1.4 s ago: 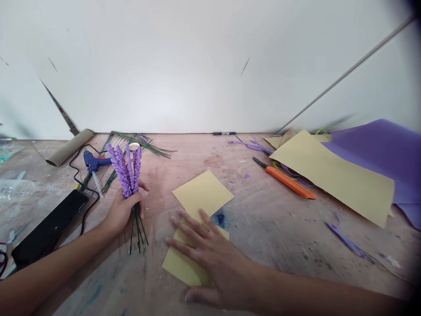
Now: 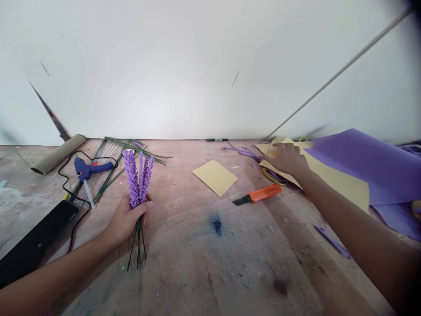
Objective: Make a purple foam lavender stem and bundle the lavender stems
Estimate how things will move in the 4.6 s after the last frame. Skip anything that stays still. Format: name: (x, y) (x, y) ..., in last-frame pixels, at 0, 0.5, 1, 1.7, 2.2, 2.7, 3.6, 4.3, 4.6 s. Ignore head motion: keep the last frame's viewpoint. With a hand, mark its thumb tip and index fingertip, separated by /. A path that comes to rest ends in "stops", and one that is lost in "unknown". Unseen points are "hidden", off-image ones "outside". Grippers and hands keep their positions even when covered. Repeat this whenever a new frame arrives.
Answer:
bunch of purple foam lavender stems: (138, 202) (139, 205) (139, 205) (142, 205) (142, 208) (141, 207) (142, 207) (143, 192) (148, 188)
small yellow paper square: (215, 177) (215, 177) (215, 177) (207, 162) (217, 156) stops
orange utility knife: (259, 194) (259, 194) (259, 194) (259, 194) (259, 194) (259, 194) (265, 202) (273, 189) (273, 189)
small roll of floral tape: (128, 152) (128, 152) (128, 152) (128, 152) (128, 152) (148, 137) (217, 154) stops
single purple foam lavender stem: hidden hidden hidden hidden hidden hidden (150, 227) (171, 271) (161, 223)
left hand: (153, 201)/(152, 202) (155, 202)/(152, 203) (156, 202)/(153, 203) (156, 203)/(153, 205) (155, 207)/(154, 207) (157, 211)/(155, 211) (157, 207)/(153, 212) (143, 193)/(140, 183) (148, 191)/(144, 183)

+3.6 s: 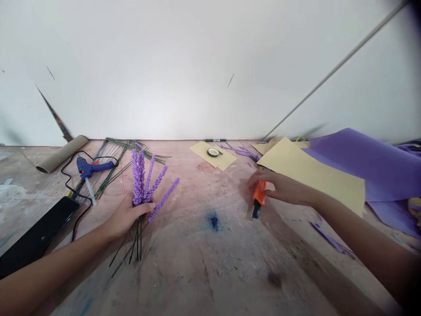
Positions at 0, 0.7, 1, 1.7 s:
bunch of purple foam lavender stems: (141, 202) (142, 188) (148, 184) (150, 192)
orange utility knife: (259, 197) (267, 185) stops
single purple foam lavender stem: (149, 220) (169, 262) (159, 218) (165, 216)
left hand: (155, 202)/(152, 207) (143, 188)/(140, 179) (147, 187)/(144, 180) (143, 185)/(141, 184)
right hand: (265, 181)/(256, 182) (204, 241)/(191, 233) (185, 198)/(177, 196) (184, 217)/(172, 212)

